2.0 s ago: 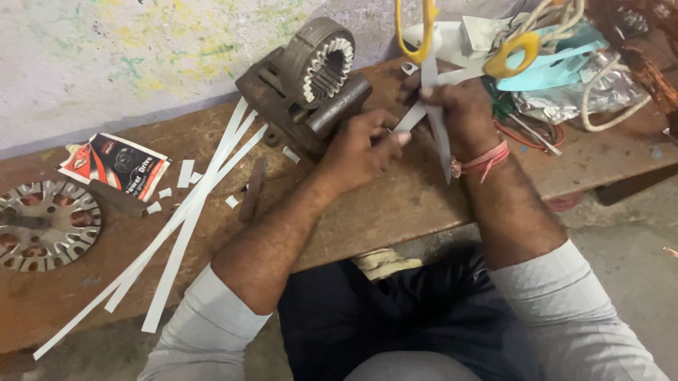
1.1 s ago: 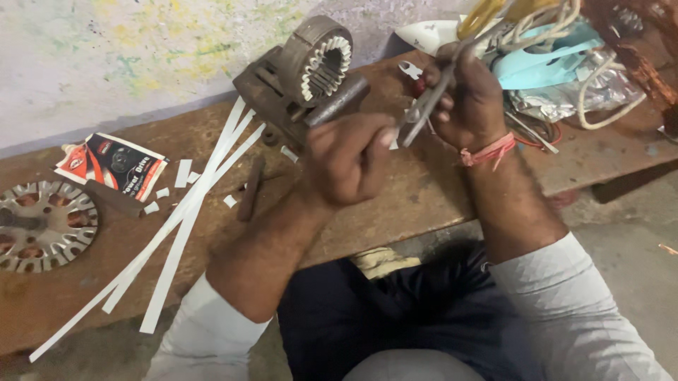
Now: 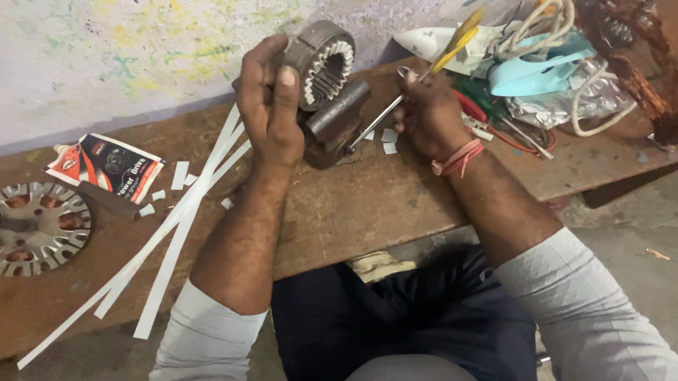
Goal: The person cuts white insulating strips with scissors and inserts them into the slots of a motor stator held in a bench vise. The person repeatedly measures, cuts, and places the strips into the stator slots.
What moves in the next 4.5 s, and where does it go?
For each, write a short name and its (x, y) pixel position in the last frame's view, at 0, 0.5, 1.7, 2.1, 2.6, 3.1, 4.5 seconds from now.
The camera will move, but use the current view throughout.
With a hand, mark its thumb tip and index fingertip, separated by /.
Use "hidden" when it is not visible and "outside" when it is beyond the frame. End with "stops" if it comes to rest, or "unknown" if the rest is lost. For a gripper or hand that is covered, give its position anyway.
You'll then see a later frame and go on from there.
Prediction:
yellow-handled scissors: (417, 81) (410, 88) (380, 127) (442, 103) (432, 114) (440, 119) (440, 119)
left hand: (288, 74)/(285, 39) (317, 16)/(319, 7) (300, 25)/(303, 8) (298, 33)/(302, 6) (299, 42)/(302, 0) (300, 46)/(303, 3) (294, 61)/outside
right hand: (411, 74)/(406, 82) (398, 85)/(394, 89) (364, 162)/(368, 123) (446, 126)/(458, 97) (419, 131)/(430, 116) (349, 164)/(351, 146) (305, 106)/(370, 20)

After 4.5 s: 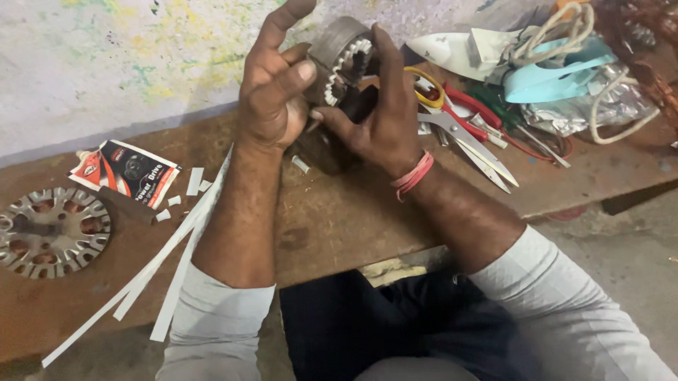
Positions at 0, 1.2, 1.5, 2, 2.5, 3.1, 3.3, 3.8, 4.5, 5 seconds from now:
left hand: (306, 70)/(306, 5) (295, 21)/(311, 20) (297, 23)/(298, 1) (302, 29)/(303, 14) (299, 34)/(301, 16) (296, 37)/(299, 14) (299, 31)/(302, 16) (296, 34)/(303, 15) stops
right hand: (316, 114)/(381, 29) (327, 117)/(374, 41) (365, 155)/(372, 147) (363, 166)/(365, 144) (360, 166)/(367, 140) (357, 164)/(364, 140) (360, 168)/(362, 148) (361, 161)/(366, 150) (357, 165)/(365, 144) (358, 165)/(360, 154)

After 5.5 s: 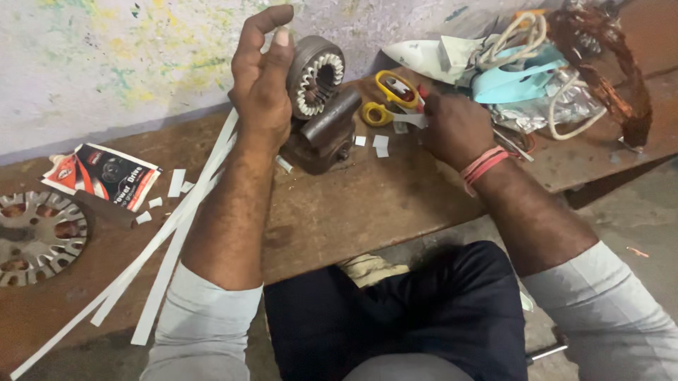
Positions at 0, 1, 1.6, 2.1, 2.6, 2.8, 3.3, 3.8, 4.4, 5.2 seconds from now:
yellow-handled scissors: (422, 121) (441, 76) (421, 96) (422, 129) (434, 137) (433, 128) (401, 144) (432, 80) (393, 79) (405, 83)
right hand: (422, 123)/(429, 108) (452, 61)/(446, 62) (425, 83)/(425, 83) (424, 143)/(426, 126) (447, 144)/(451, 136) (437, 131)/(436, 134) (400, 163)/(403, 138) (419, 84)/(418, 84) (376, 88)/(385, 81) (402, 71)/(403, 71)

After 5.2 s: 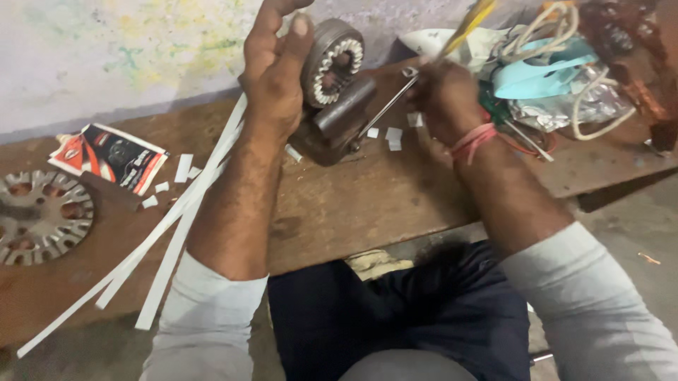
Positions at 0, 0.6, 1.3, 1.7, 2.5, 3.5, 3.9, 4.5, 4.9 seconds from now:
yellow-handled scissors: (422, 74) (372, 215) (324, 215) (318, 214) (310, 197) (303, 196) (306, 186) (293, 165) (256, 176)
left hand: (302, 28)/(309, 6) (293, 31)/outside (300, 24)/(302, 1) (300, 25)/outside (299, 27)/outside (305, 41)/outside (307, 39)/outside (303, 86)/(304, 50) (294, 96)/(292, 60)
right hand: (419, 62)/(420, 61) (378, 239)/(342, 212) (325, 246)/(320, 227) (314, 245)/(309, 227) (318, 208)/(303, 187) (304, 208)/(301, 192) (305, 202)/(310, 181) (307, 183)/(297, 117) (272, 168)/(227, 159)

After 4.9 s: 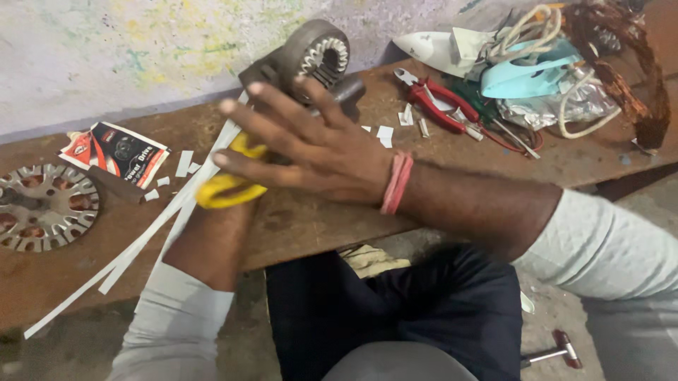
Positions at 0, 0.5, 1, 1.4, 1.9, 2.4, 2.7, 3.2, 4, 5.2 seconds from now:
yellow-handled scissors: (252, 169) (205, 185) (229, 163) (286, 123) (288, 98) (434, 20) (463, 55) (441, 93) (426, 110) (424, 109)
left hand: (290, 97)/(289, 64) (292, 102)/(291, 71) (291, 101)/(290, 73) (319, 90)/(319, 62) (314, 74)/(319, 51) (316, 109)/(308, 63) (315, 109)/(309, 62) (315, 110)/(311, 69) (320, 113)/(314, 74) (210, 135)/(201, 132)
right hand: (264, 161)/(220, 149) (225, 179)/(198, 151) (245, 168)/(230, 127) (271, 134)/(286, 74) (264, 129)/(267, 61) (478, 11)/outside (498, 26)/(506, 36) (479, 114)/(481, 113) (456, 145)/(473, 115) (455, 135)/(452, 130)

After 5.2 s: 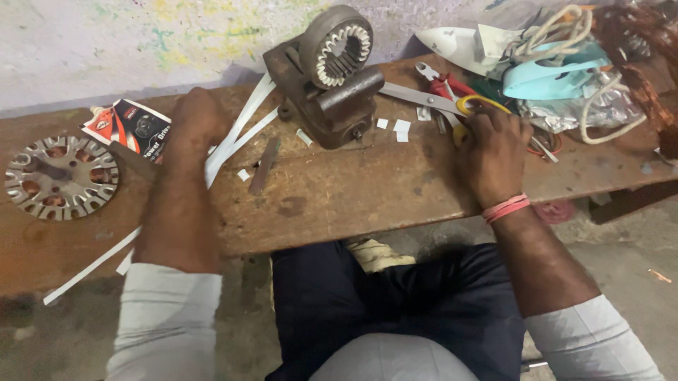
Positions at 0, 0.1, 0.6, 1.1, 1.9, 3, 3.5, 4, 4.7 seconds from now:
wide white insulating strip: (215, 164) (215, 164) (223, 154) (217, 158) (273, 60) (403, 179) (503, 56) (428, 103) (422, 72)
left hand: (226, 116)/(217, 112) (221, 126)/(206, 121) (251, 102)/(221, 105) (232, 73)/(217, 70) outside (395, 201)/(405, 169) (317, 169)/(319, 172) (406, 154)/(411, 137) (313, 153)/(312, 143)
right hand: (470, 129)/(468, 124) (470, 130)/(468, 125) (471, 133)/(466, 121) (470, 129)/(468, 121) (475, 131)/(477, 114) (406, 173)/(393, 168) (569, 9)/(543, 19) (532, 0)/(503, 19) (552, 32)/(598, 1)

